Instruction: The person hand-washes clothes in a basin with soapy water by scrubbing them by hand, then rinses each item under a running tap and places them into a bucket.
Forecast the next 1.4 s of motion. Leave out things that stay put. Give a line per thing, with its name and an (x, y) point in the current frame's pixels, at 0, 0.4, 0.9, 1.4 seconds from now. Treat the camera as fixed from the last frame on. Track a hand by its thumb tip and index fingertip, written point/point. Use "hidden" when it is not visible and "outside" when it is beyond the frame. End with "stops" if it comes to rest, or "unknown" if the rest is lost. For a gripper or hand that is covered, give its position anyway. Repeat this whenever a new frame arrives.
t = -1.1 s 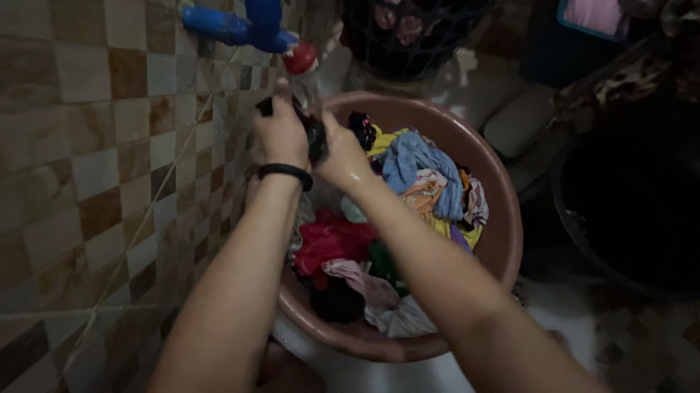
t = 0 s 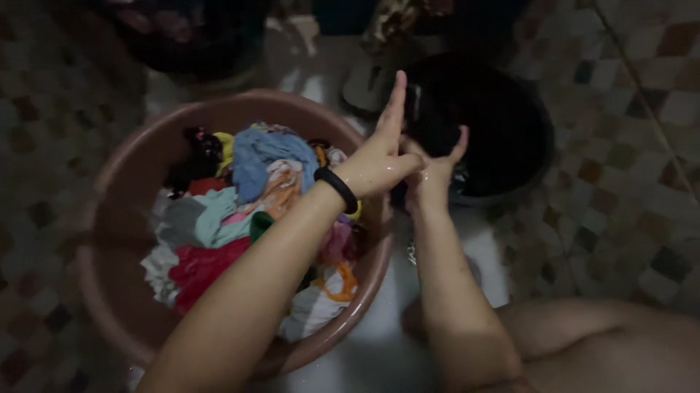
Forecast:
black garment with small white tag: (259, 306) (259, 306) (237, 302) (161, 161)
left hand: (412, 163)/(395, 78) (356, 148)/(351, 156) (245, 281)/(229, 285) (171, 183)/(173, 148)
right hand: (407, 143)/(463, 134) (390, 155)/(400, 136) (256, 290)/(253, 285) (162, 97)/(164, 93)

